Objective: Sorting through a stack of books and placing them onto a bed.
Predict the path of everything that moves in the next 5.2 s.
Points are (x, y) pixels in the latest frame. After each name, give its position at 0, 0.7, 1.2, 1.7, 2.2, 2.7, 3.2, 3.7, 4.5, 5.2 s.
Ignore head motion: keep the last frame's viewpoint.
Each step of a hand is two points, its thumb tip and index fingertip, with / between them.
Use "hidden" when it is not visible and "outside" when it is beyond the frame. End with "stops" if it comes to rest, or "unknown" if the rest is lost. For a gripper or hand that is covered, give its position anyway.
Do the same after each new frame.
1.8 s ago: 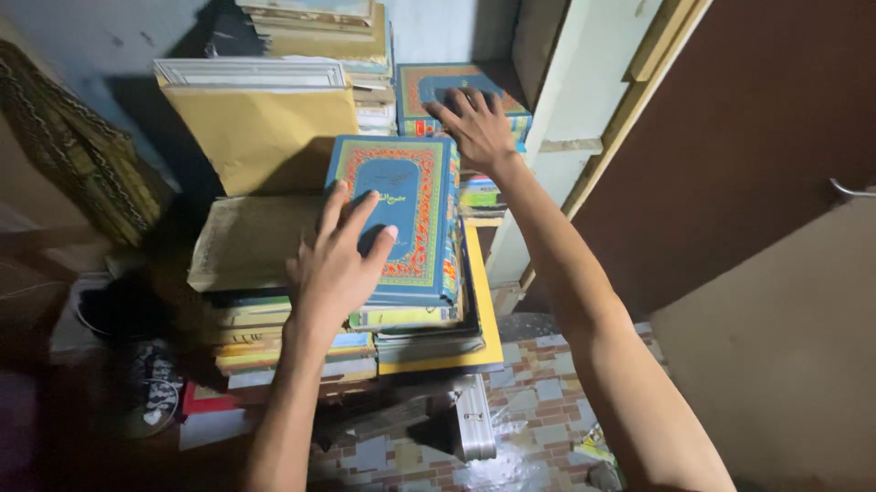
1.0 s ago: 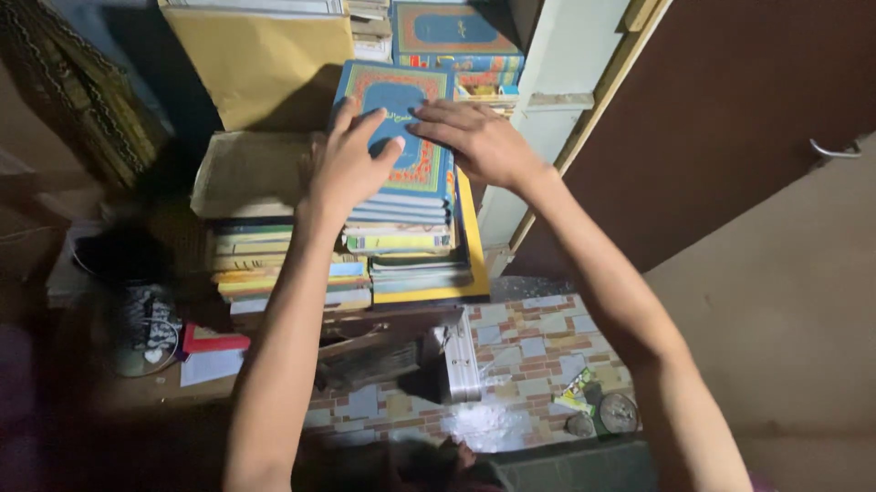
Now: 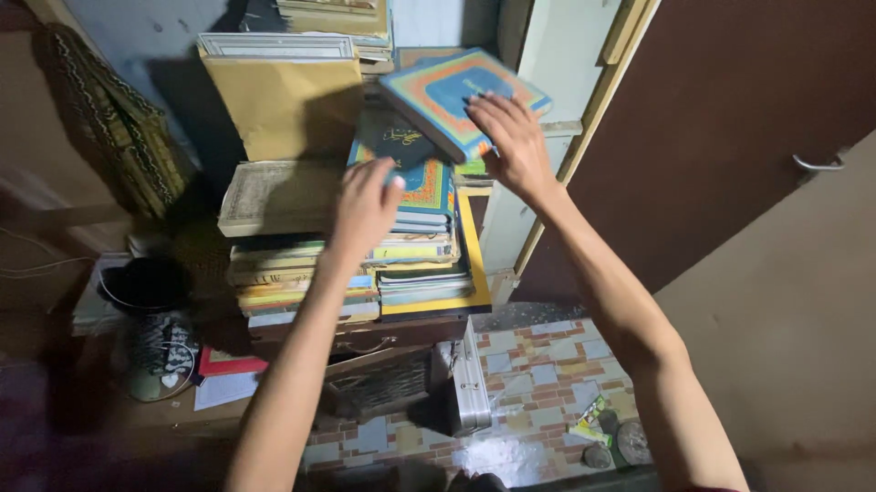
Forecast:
blue ornate hardcover book: (465, 98) (463, 69) (458, 53) (455, 42) (447, 48) (447, 48) (447, 48) hidden hidden hidden
blue ornate hardcover book: (404, 167) (404, 167) (404, 167) (404, 167) (404, 167) (410, 161) (445, 146) (454, 66) (451, 30) (456, 23)
left hand: (394, 178)/(385, 160) (395, 179)/(391, 160) (398, 180)/(394, 159) (401, 180)/(396, 158) (396, 183)/(394, 162) (372, 180)/(364, 162) (367, 159)/(355, 135) (391, 180)/(380, 161) stops
right hand: (492, 143)/(472, 108) (454, 99)/(444, 77) (434, 88)/(429, 61) (422, 84)/(419, 52) (453, 117)/(438, 81) (464, 187)/(434, 147) (487, 185)/(465, 151) (454, 94)/(449, 64) (439, 75)/(443, 37) (401, 71)/(402, 23)

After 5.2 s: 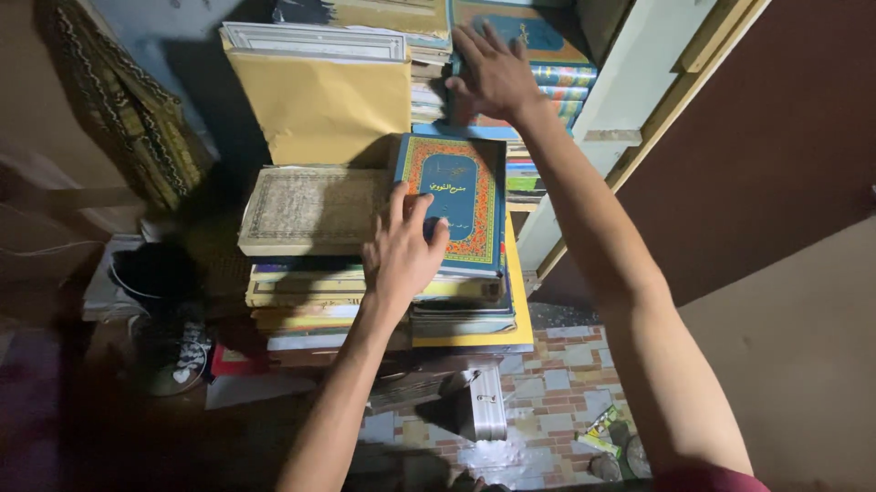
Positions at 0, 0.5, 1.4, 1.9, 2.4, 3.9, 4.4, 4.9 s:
blue ornate hardcover book: (521, 38) (519, 41) (515, 89) (515, 89) hidden hidden hidden hidden
blue ornate hardcover book: (450, 198) (450, 198) (447, 199) (461, 209) (514, 89) (510, 43) (504, 35) (507, 49)
left hand: (442, 224)/(429, 197) (443, 224)/(429, 199) (435, 218)/(426, 193) (359, 188)/(388, 168) (444, 251)/(432, 227) stops
right hand: (448, 86)/(453, 30) (448, 81)/(459, 38) (496, 233)/(469, 202) (526, 238)/(518, 211) (510, 114)/(506, 79) (506, 80)/(498, 48) (486, 73)/(485, 36) (464, 194)/(466, 174)

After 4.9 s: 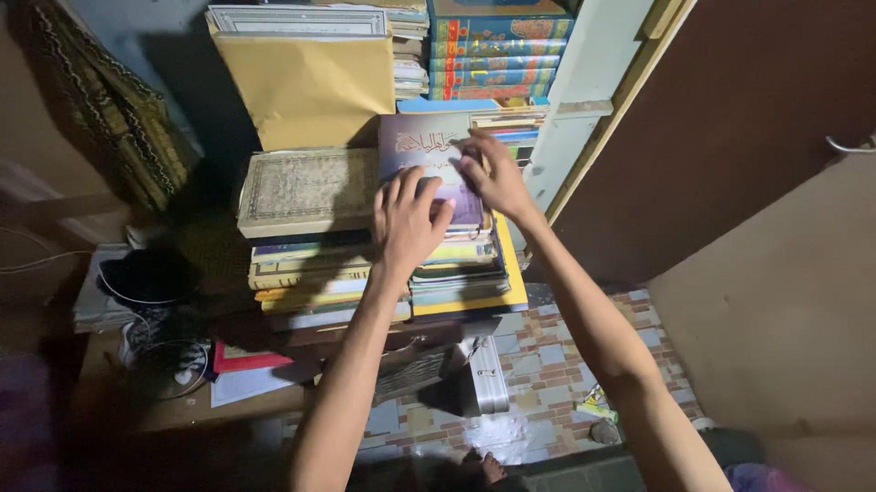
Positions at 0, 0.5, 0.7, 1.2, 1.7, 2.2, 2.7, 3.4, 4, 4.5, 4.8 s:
purple book with minaret cover: (430, 169) (426, 165) (425, 161) (438, 159) (449, 167) (449, 167) (452, 170) (448, 172) (452, 207) (453, 185) (452, 215)
stack of books with yellow base: (458, 262) (458, 262) (458, 262) (458, 262) (458, 262) (460, 257) (470, 260) (470, 266) (474, 301) (476, 278) (475, 309)
left hand: (448, 204)/(436, 182) (417, 191)/(383, 166) (418, 194)/(386, 162) (428, 203)/(397, 169) (435, 315)/(433, 312) (435, 311)/(440, 316) (439, 314)/(443, 322) (438, 319)/(439, 318) (418, 339)/(419, 340) (408, 279)/(419, 268) (410, 306)/(425, 294)
right hand: (465, 158)/(465, 140) (472, 208)/(475, 180) (471, 209)/(476, 180) (489, 207)/(491, 176) (532, 260)/(533, 251) (520, 272)/(515, 269) (526, 279)/(521, 273) (525, 285)/(523, 278) (540, 309)/(531, 303) (531, 274)/(523, 260) (532, 295)/(526, 279)

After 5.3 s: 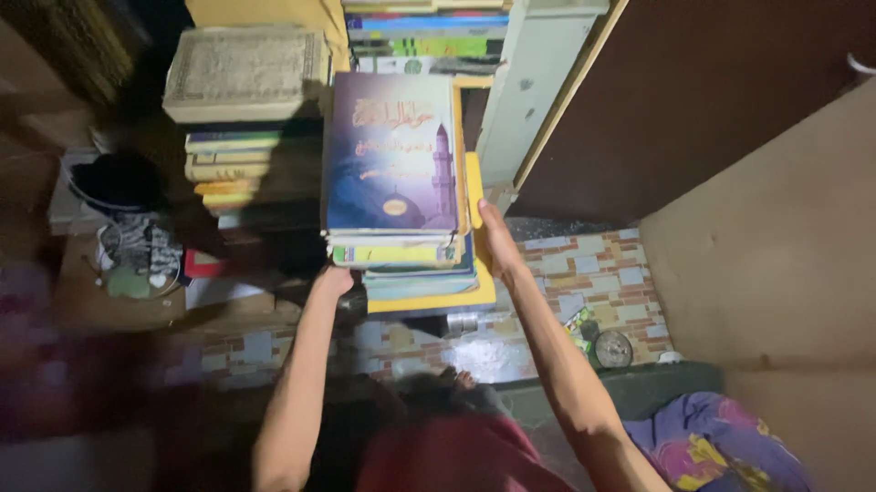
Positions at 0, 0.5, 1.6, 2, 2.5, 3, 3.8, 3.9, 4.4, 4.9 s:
purple book with minaret cover: (391, 152) (386, 162) (555, 337) (653, 363) (659, 385) (621, 371) (641, 374) (644, 372) (668, 394) (668, 394)
stack of books with yellow base: (409, 253) (408, 257) (532, 360) (616, 375) (628, 386) (598, 372) (601, 376) (601, 376) (634, 387) (634, 387)
green and yellow wrappers: (578, 325) (578, 325) (578, 325) (578, 325) (578, 325) (578, 325) (578, 325) (578, 325) (578, 325) (606, 275)
small glass mug: hidden hidden (605, 298) (605, 298) (605, 298) (605, 298) (605, 298) (605, 298) (605, 298) (575, 317)
left hand: (355, 241)/(367, 239) (348, 236)/(367, 231) (507, 303)/(522, 303) (564, 332)/(574, 334) (584, 334)/(590, 335) (591, 340)/(595, 341) (591, 342)/(589, 339) (592, 337)/(588, 336) (562, 306)/(559, 297) (553, 299)/(563, 291)
right hand: (482, 204)/(466, 204) (461, 210)/(473, 190) (579, 394)/(617, 383) (650, 420)/(684, 424) (668, 417)/(676, 421) (601, 405)/(605, 405) (621, 397)/(630, 405) (615, 397)/(625, 405) (565, 334)/(569, 329) (554, 318)/(558, 323)

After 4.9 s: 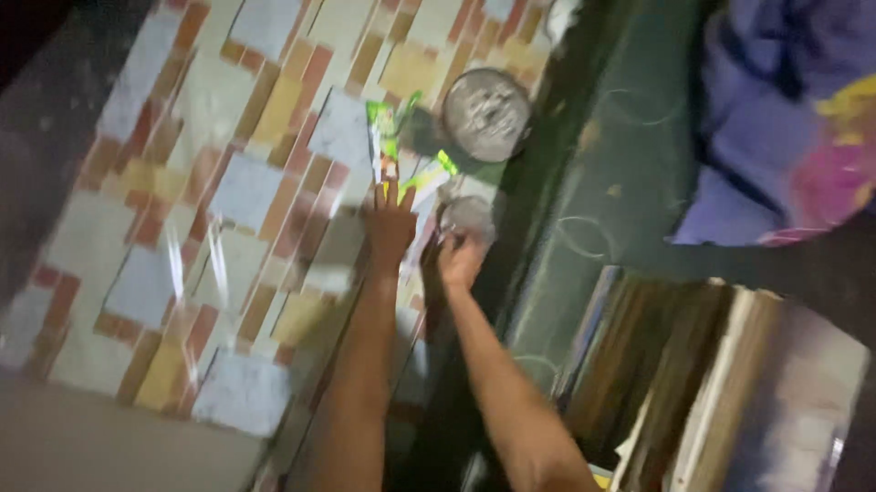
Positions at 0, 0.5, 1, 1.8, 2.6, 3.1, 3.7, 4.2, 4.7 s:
purple book with minaret cover: (801, 403) (801, 403) (801, 403) (767, 379) (820, 346) outside outside outside outside
green and yellow wrappers: (404, 161) (125, 256) outside stops
small glass mug: (467, 221) (332, 239) (223, 349) (204, 483) stops
left hand: (416, 215)/(413, 184) (213, 243)/(166, 247) (65, 276)/(32, 258) (690, 454)/(661, 370) (679, 355)/(646, 279) (710, 380)/(694, 313) (661, 376)/(653, 297) outside outside
right hand: (449, 234)/(463, 227) (333, 277)/(336, 260) (255, 377)/(255, 368) (782, 490)/(782, 435) (776, 450)/(820, 400) (755, 447)/(813, 393) (795, 439)/(848, 399) outside outside

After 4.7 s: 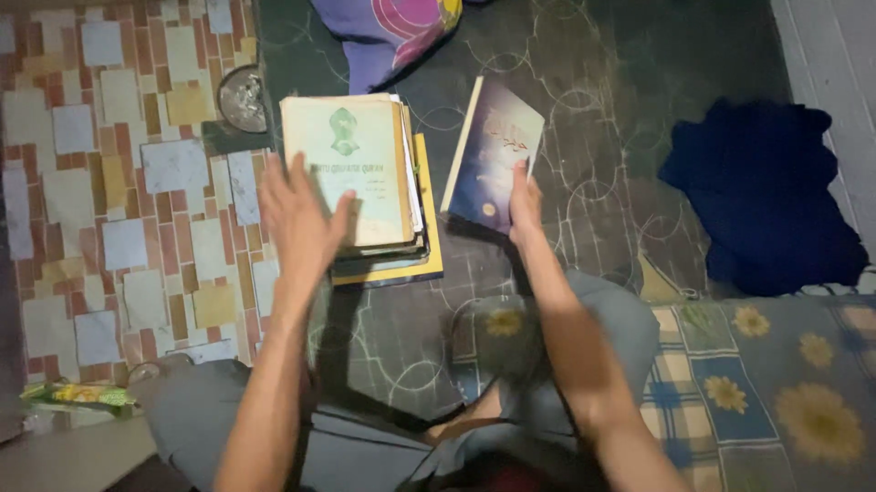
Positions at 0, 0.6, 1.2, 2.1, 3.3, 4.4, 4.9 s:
purple book with minaret cover: (494, 154) (499, 181) (483, 158) stops
pale green booklet with loose papers: (348, 172) (322, 158) (334, 157) (295, 146) (308, 149) (291, 146) (296, 156)
left hand: (352, 195)/(302, 152) (304, 189)/(283, 181) (315, 188)/(298, 180) (286, 178)/(275, 152) (291, 183)/(291, 153) (276, 185)/(272, 155) (276, 190)/(271, 156)
right hand: (523, 161)/(506, 165) (506, 191)/(537, 187) (419, 238)/(426, 205) (400, 207)/(417, 169) (402, 200)/(408, 162) (396, 203)/(401, 163) (389, 207)/(382, 176)

